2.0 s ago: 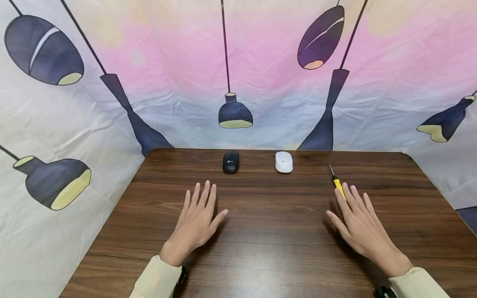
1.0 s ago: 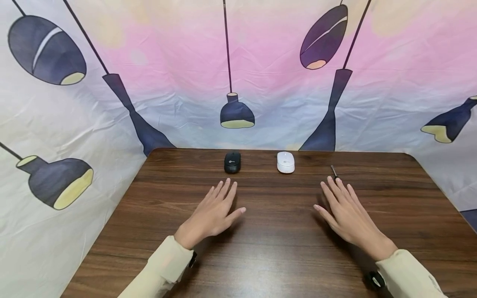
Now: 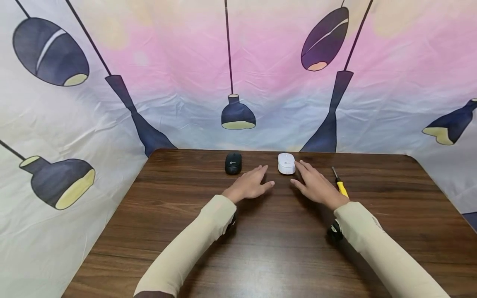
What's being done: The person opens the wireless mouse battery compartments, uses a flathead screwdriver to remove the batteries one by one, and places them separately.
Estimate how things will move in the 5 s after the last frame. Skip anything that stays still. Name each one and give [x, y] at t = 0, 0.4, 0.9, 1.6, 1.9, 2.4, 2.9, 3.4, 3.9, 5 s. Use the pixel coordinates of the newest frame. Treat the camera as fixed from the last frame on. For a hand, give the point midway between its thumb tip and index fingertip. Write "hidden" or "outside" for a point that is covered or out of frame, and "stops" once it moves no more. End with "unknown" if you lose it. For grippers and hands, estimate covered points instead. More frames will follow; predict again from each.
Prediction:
white wireless mouse: [286, 164] [286, 164] [286, 164] [285, 167] [283, 169] [282, 174] [281, 177] [280, 183] [279, 190] [278, 195]
left hand: [265, 174] [271, 167] [277, 168] [277, 170] [276, 173] [274, 175] [272, 180] [271, 188] [271, 196] [269, 199]
right hand: [288, 171] [286, 166] [285, 166] [284, 169] [282, 173] [280, 177] [279, 180] [277, 186] [277, 193] [276, 198]

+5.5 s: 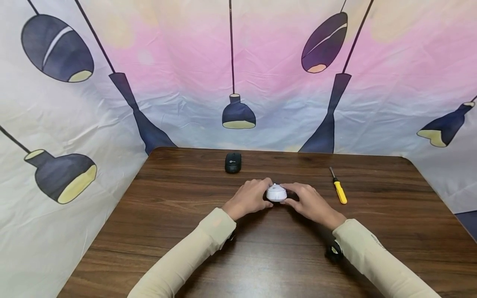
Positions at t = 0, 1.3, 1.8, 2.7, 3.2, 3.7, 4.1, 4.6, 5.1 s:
left hand: [267, 196] [268, 184] [268, 182] [270, 179] [269, 180] [268, 179] [267, 185] [266, 190] [265, 192]
right hand: [276, 194] [277, 182] [277, 180] [272, 184] [270, 186] [269, 186] [271, 185] [271, 183] [275, 174]

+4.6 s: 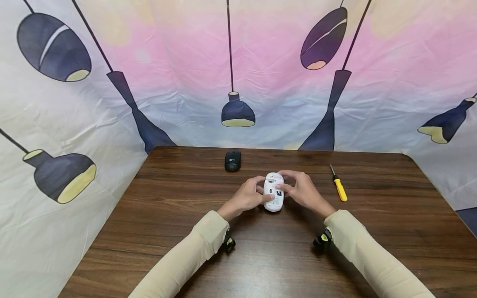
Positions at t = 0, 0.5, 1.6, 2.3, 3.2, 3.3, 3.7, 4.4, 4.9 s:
white battery cover: [277, 177] [279, 172] [287, 169] stops
right hand: [270, 181] [275, 172] [284, 168] [287, 165] [300, 155] [303, 155] [320, 164] [333, 192] [335, 198]

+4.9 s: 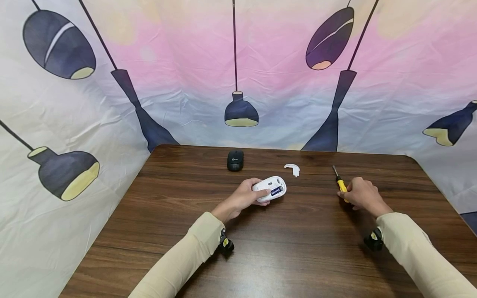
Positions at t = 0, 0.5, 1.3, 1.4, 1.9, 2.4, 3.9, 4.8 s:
yellow-handled screwdriver: [341, 184] [340, 177] [325, 170] [322, 171] [310, 175] [300, 178] [293, 181] [300, 182]
right hand: [338, 199] [342, 191] [330, 176] [328, 175] [318, 173] [306, 173] [293, 180] [310, 181]

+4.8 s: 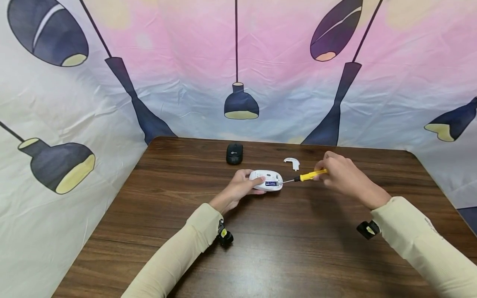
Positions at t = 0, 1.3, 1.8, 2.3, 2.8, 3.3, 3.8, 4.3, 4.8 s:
yellow-handled screwdriver: [302, 178] [307, 185] [308, 187] [308, 187] [307, 189] [310, 188] [326, 174] [336, 172] [337, 173]
right hand: [311, 176] [312, 187] [311, 189] [310, 190] [308, 192] [313, 193] [331, 184] [337, 185] [334, 187]

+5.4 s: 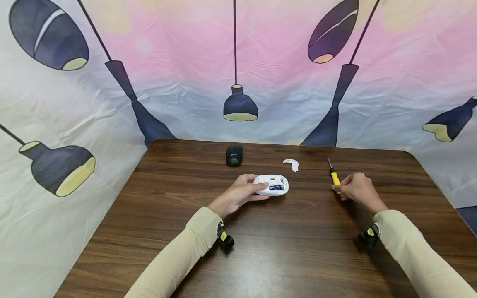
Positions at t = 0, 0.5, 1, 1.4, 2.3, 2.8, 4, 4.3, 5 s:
right hand: [332, 189] [335, 188] [327, 185] [303, 181] [281, 185] [280, 186] [278, 186] [279, 185] [281, 183]

